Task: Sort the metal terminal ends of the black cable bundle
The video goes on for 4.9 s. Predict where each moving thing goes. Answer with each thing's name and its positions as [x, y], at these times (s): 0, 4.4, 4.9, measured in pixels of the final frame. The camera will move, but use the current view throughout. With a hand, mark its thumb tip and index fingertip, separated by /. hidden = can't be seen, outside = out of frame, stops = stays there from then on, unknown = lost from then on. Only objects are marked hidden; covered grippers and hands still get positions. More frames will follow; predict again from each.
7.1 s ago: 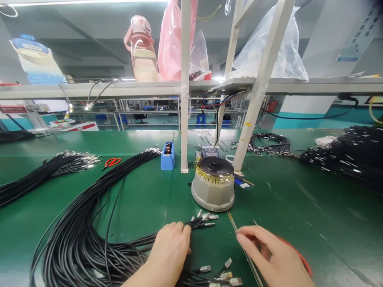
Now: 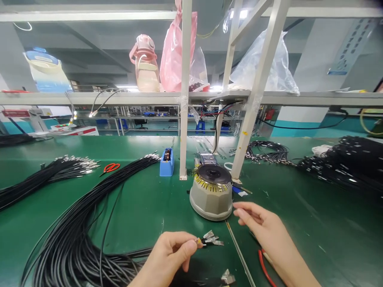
black cable with metal terminal: [197, 243] outside outside
left hand: [199, 239]/[202, 249] outside outside

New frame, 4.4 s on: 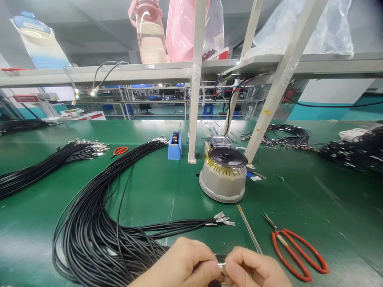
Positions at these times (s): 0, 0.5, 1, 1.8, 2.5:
black cable with metal terminal: hidden hidden hidden [208, 219] [216, 205]
left hand: [215, 266]/outside [216, 269]/outside [222, 268]/[223, 281] [200, 224]/[200, 228] [214, 208]/[219, 211]

